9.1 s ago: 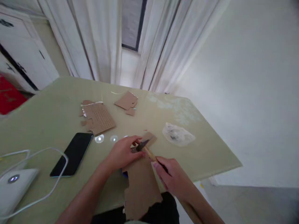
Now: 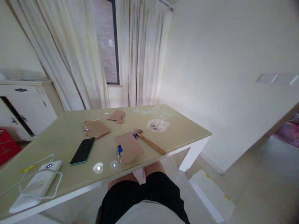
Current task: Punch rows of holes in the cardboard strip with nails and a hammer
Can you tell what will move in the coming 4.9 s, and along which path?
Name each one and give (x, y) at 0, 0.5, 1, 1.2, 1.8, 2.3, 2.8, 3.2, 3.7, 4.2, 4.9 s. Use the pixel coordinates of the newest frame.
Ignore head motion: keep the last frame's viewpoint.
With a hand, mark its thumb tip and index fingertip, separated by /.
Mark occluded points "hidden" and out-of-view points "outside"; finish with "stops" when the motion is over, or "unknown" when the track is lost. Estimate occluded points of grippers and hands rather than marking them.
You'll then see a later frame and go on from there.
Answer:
wooden-handled hammer: (149, 142) (144, 138) (155, 143) (152, 135) (149, 127) stops
large notched cardboard strip: (129, 147) (129, 147) (129, 147) (130, 145) (134, 133) (136, 134) (136, 132) stops
small blue plastic basket: (124, 146) (124, 146) (124, 146) (128, 144) (130, 131) (131, 131) (131, 130) (131, 130) (131, 130) (126, 136) (126, 135)
small square cardboard scrap: (137, 131) (137, 131) (136, 133) (139, 126) (138, 121) stops

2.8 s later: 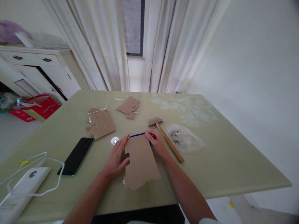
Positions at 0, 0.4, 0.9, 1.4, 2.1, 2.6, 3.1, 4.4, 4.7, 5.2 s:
large notched cardboard strip: (141, 162) (140, 162) (139, 161) (139, 159) (140, 157) (138, 157) (143, 156) (158, 161) (157, 161) (154, 158)
small blue plastic basket: (138, 144) (138, 144) (138, 145) (127, 155) (128, 152) (128, 152) (134, 145) (141, 145) stops
left hand: (130, 156)/(127, 136) (133, 155)/(126, 134) (134, 156)/(124, 134) (131, 158)/(128, 137) (135, 139)/(135, 137) (130, 136)/(135, 138) (129, 136)/(136, 136) (141, 142)/(146, 140) (141, 142)/(145, 141) (130, 135)/(135, 128)
right hand: (145, 134)/(143, 136) (144, 135)/(142, 136) (148, 132)/(143, 135) (149, 133)/(145, 135) (145, 134)/(145, 136) (144, 136)/(142, 137) (149, 135)/(148, 139) (153, 139)/(153, 140) (152, 139)/(152, 141) (151, 136)/(150, 137)

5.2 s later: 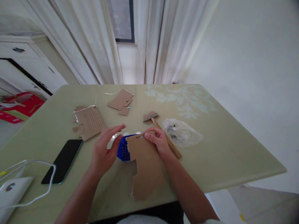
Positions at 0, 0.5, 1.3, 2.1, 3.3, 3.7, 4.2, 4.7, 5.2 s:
large notched cardboard strip: (146, 165) (142, 166) (143, 161) (147, 173) (143, 175) (142, 172) (147, 159) (147, 162) (143, 175)
left hand: (120, 136)/(125, 127) (130, 145)/(134, 144) (107, 142)/(106, 146) (128, 147)/(134, 140) (138, 152)/(142, 147) (133, 154)/(138, 151) (104, 134)/(105, 138) (107, 138)/(105, 140) (127, 148)/(134, 139)
right hand: (144, 135)/(144, 135) (138, 140)/(138, 139) (143, 132)/(146, 133) (145, 139)/(148, 139) (137, 147)/(143, 144) (136, 145)/(141, 145) (148, 130)/(151, 132) (148, 131)/(149, 133) (144, 140)/(148, 139)

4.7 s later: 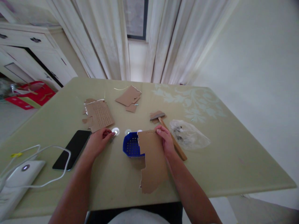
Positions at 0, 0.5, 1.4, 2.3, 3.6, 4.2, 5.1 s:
large notched cardboard strip: (153, 160) (150, 172) (151, 177) (151, 176) (150, 173) (152, 161) (150, 176)
left hand: (114, 133)/(111, 134) (135, 144)/(142, 137) (139, 151)/(147, 146) (140, 149)/(143, 147) (131, 178)/(135, 175) (112, 137)/(107, 141) (139, 145)/(145, 139)
right hand: (156, 130)/(157, 132) (154, 138)/(156, 137) (149, 143)/(151, 143) (145, 145)/(149, 145) (141, 154)/(145, 152) (155, 129)/(158, 133) (153, 141)/(155, 142)

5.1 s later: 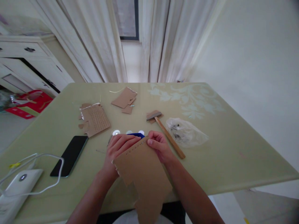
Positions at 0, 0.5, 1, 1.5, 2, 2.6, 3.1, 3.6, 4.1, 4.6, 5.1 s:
large notched cardboard strip: (146, 177) (151, 168) (153, 168) (153, 163) (148, 168) (142, 175) (146, 169) (154, 181) (156, 179) (136, 161) (137, 157)
left hand: (134, 147)/(140, 140) (111, 152)/(112, 147) (100, 159)/(100, 162) (106, 138)/(107, 137) (115, 134)/(116, 132) (136, 151)/(141, 145) (106, 135)/(111, 129) (138, 152)/(135, 161) (138, 185)/(133, 194) (103, 121)/(103, 130) (115, 128)/(113, 135)
right hand: (147, 141)/(150, 142) (150, 136)/(154, 137) (152, 133)/(156, 136) (152, 131)/(156, 134) (149, 137)/(152, 137) (144, 146)/(148, 146) (144, 140)/(149, 144) (138, 153)/(146, 153) (138, 154)/(146, 155) (143, 134)/(143, 131) (144, 131)/(145, 129)

